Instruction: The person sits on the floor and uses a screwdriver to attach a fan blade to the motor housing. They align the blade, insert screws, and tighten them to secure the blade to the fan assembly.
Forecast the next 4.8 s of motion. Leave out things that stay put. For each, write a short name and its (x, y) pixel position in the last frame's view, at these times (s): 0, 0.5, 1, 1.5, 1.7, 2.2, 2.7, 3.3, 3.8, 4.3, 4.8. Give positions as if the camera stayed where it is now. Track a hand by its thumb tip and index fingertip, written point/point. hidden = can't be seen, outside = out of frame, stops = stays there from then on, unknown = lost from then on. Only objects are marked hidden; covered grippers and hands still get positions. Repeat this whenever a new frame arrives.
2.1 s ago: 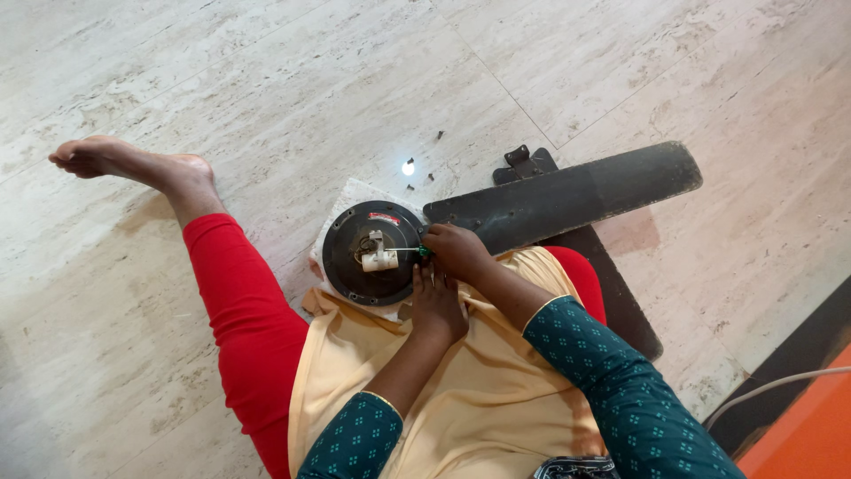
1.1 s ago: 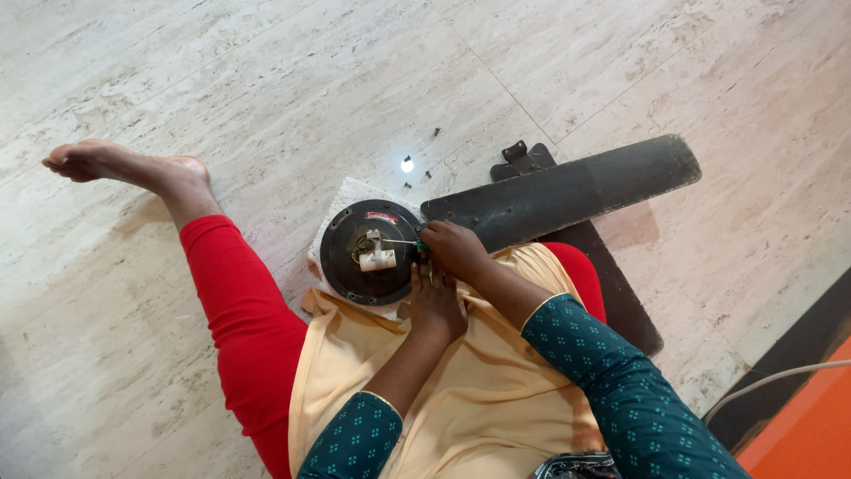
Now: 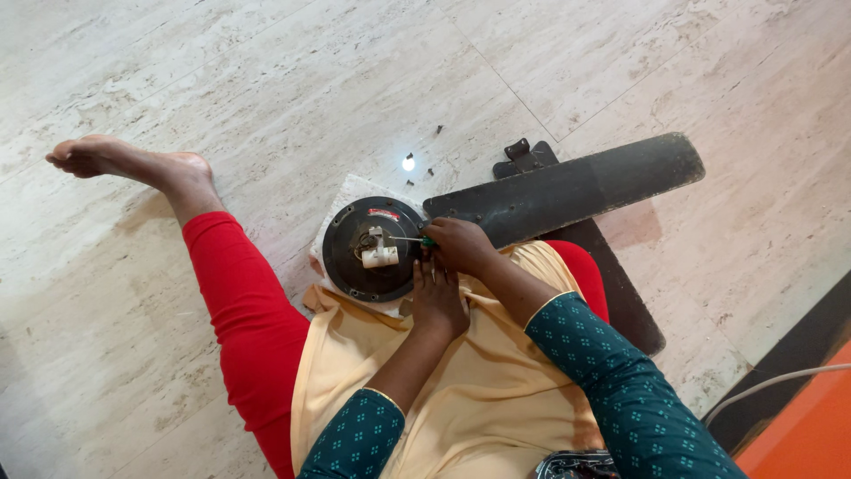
green-handled screwdriver: (422, 241) (418, 243) (418, 244) (413, 244) (417, 242) (415, 244) (423, 241) (446, 246) (445, 263) (441, 243) (471, 212)
left hand: (466, 297)/(446, 256) (465, 300)/(446, 260) (464, 300)/(445, 259) (464, 299)/(443, 258) (465, 298)/(443, 256) (465, 298)/(443, 256) (468, 300)/(447, 257) (466, 300)/(449, 257) (467, 300)/(449, 260) (468, 300)/(446, 259) (439, 244)/(428, 242)
right hand: (433, 247)/(426, 233) (432, 248)/(429, 238) (432, 249)/(429, 240) (428, 248)/(424, 239) (430, 247)/(424, 236) (430, 247)/(427, 239) (437, 249)/(435, 238) (454, 259)/(437, 240) (451, 277)/(439, 261) (451, 260)/(431, 228) (462, 228)/(453, 218)

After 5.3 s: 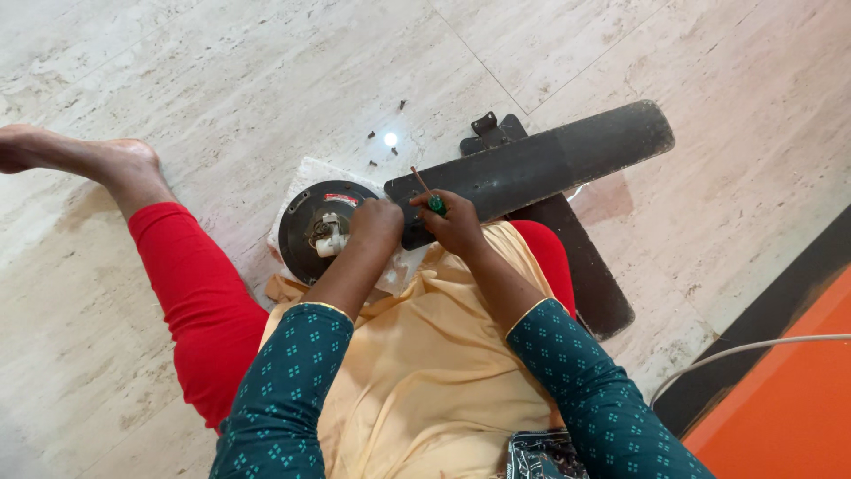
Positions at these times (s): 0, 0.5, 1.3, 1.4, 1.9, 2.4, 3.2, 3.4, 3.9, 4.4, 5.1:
left hand: (390, 219)/(388, 218) (390, 226)/(390, 221) (392, 233)/(385, 235) (392, 234)/(385, 235) (392, 232)/(386, 230) (385, 224)/(383, 224) (394, 221)/(390, 221) (391, 222)/(391, 222) (388, 222)/(388, 221) (391, 222)/(389, 222) (389, 215)/(389, 214)

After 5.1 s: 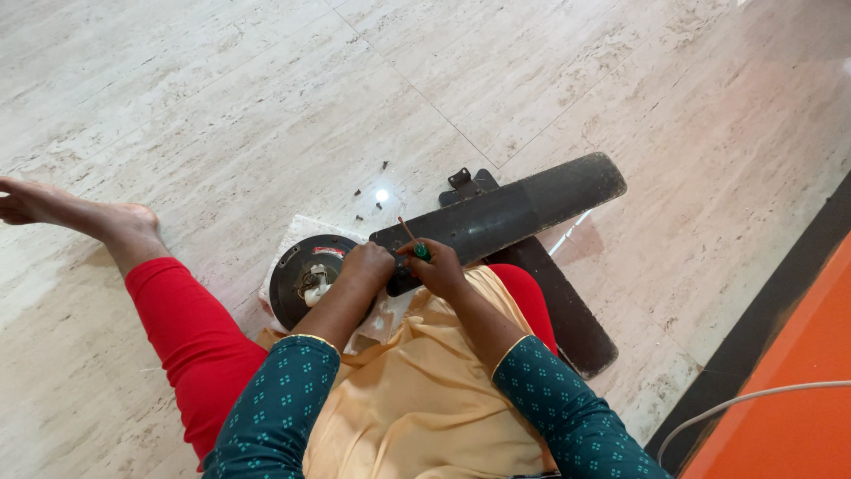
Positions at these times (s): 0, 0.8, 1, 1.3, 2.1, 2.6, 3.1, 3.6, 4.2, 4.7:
green-handled screwdriver: (418, 246) (417, 247) (416, 248) (416, 242) (420, 240) (420, 241) (427, 242) (421, 242) (402, 231) (398, 248)
left hand: (379, 269)/(380, 268) (383, 270)/(382, 269) (386, 271)/(385, 268) (390, 271)/(386, 269) (384, 268)/(382, 268) (383, 265)/(383, 264) (389, 264)/(387, 259) (382, 263)/(386, 260) (358, 275)/(352, 262) (354, 272)/(354, 270)
right hand: (409, 259)/(402, 253) (408, 261)/(403, 255) (407, 263)/(401, 256) (408, 259)/(401, 252) (412, 254)/(408, 248) (412, 255)/(408, 250) (421, 257)/(416, 251) (421, 253)/(431, 228) (414, 233)/(412, 229) (417, 246)/(408, 244)

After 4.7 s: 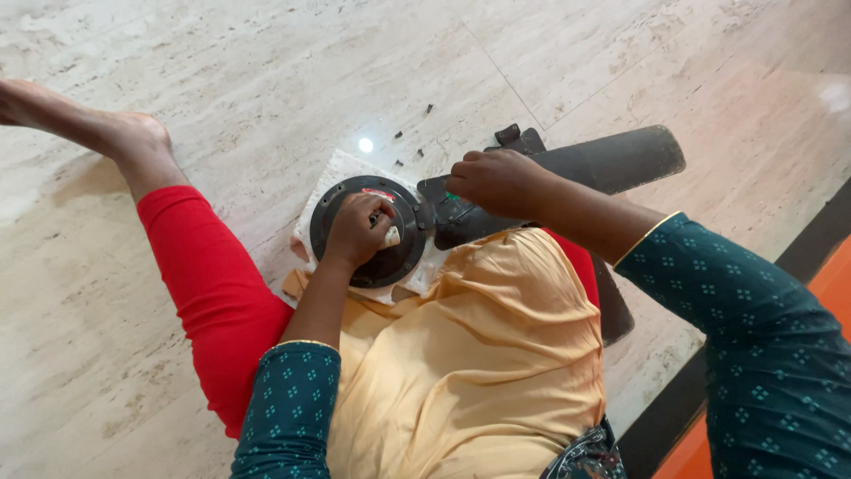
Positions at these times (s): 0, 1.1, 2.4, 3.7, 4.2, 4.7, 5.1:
green-handled screwdriver: (451, 197) (429, 214) (405, 218) (409, 214) (403, 216) stops
left hand: (388, 217)/(388, 216) (386, 218)/(387, 216) (402, 217)/(404, 212) (414, 216)/(409, 216) (418, 227)/(408, 214) stops
right hand: (472, 198)/(463, 194) (451, 220)/(444, 218) (402, 229)/(402, 165) (410, 222)/(437, 213) (420, 219)/(423, 208) (404, 229)/(424, 206) (418, 224)/(417, 209)

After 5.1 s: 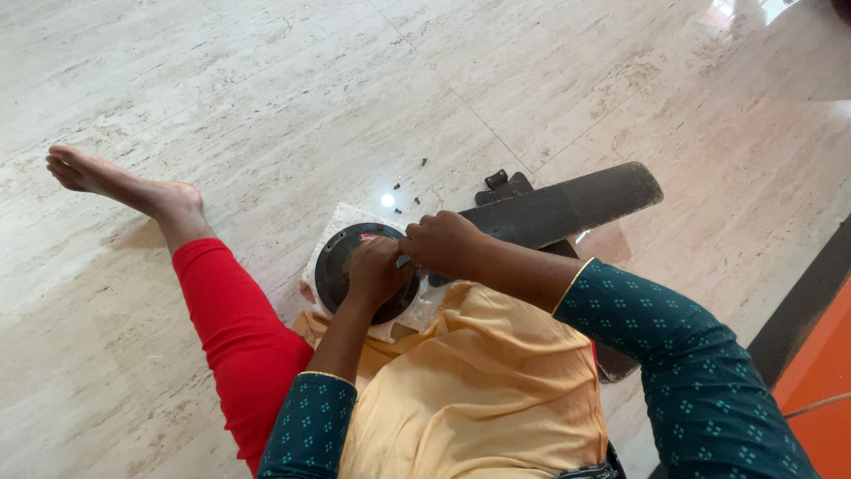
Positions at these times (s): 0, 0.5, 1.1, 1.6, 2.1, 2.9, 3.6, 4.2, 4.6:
green-handled screwdriver: (404, 257) (405, 258) (404, 257) (402, 261) (402, 257) (398, 260) (392, 260) (387, 248) (383, 249)
left hand: (415, 264)/(407, 255) (414, 263)/(406, 258) (416, 264)/(406, 256) (417, 263)/(403, 258) (414, 266)/(401, 259) (409, 263)/(397, 260) (409, 266)/(400, 258) (368, 235)/(381, 240) (370, 236)/(377, 247)
right hand: (419, 261)/(417, 248) (411, 263)/(430, 252) (418, 259)/(419, 245) (411, 264)/(420, 253) (417, 260)/(413, 247) (422, 267)/(422, 258) (416, 266)/(421, 265) (410, 272)/(410, 272) (405, 268)/(405, 266)

